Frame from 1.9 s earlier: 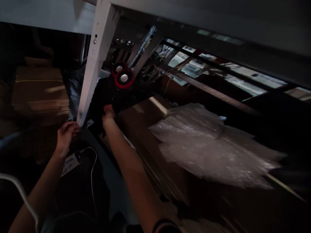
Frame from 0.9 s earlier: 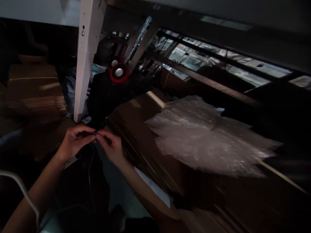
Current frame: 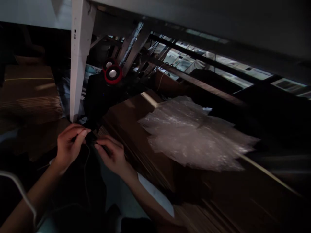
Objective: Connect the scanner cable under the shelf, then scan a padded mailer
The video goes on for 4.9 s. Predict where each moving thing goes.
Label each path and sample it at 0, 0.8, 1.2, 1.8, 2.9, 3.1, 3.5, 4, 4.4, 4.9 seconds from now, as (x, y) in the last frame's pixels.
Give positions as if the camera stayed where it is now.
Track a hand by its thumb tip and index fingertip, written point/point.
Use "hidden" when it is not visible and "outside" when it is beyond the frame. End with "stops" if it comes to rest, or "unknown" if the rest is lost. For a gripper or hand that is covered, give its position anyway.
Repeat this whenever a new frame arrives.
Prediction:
black scanner cable with USB plug: (92, 137) (95, 141) (93, 143) (89, 151) (121, 145) (122, 144) (117, 146) (118, 146) (116, 146) (113, 149)
left hand: (89, 132)/(92, 135) (97, 142)/(87, 147) (95, 141)/(86, 152) (91, 146)/(82, 154) unknown
right hand: (96, 145)/(95, 146) (94, 147)/(97, 152) (90, 148)/(94, 155) (89, 155)/(90, 158) (122, 146)/(122, 151) (122, 145)/(121, 150) (117, 147)/(118, 152) (119, 146)/(120, 152) (116, 148)/(116, 152) (113, 150)/(115, 156)

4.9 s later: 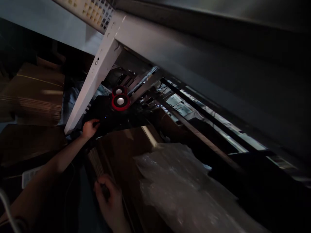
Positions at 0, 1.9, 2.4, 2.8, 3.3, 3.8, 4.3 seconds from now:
black scanner cable with USB plug: (98, 181) (108, 157) (99, 125) (98, 119) stops
left hand: (98, 124)/(100, 121) (106, 154)/(106, 158) (99, 125)/(100, 127) (98, 119)/(100, 120) stops

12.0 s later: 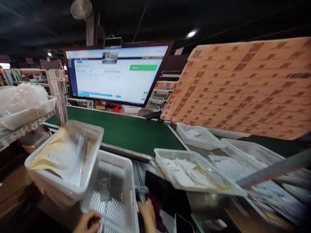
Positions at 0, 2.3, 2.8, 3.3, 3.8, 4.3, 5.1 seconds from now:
gray handheld barcode scanner: (141, 194) hidden hidden (110, 185) (125, 189) (119, 190) (109, 185)
yellow padded mailer: (52, 153) (52, 153) (56, 147) (64, 147) (74, 146) (73, 150) (79, 148)
left hand: (101, 216)/(99, 213) (110, 181)/(110, 170) (58, 140)/(55, 137) unknown

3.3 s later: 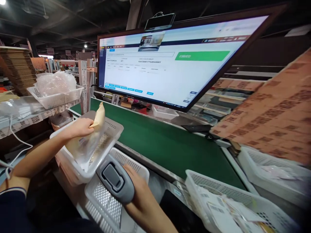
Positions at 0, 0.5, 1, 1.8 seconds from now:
gray handheld barcode scanner: (116, 179) (131, 191) (125, 189) (115, 180)
yellow padded mailer: (82, 133) (91, 134) (88, 138) (94, 137)
right hand: (121, 190)/(117, 185) (134, 203)/(132, 195) (131, 206)/(128, 192) (123, 192)/(119, 183)

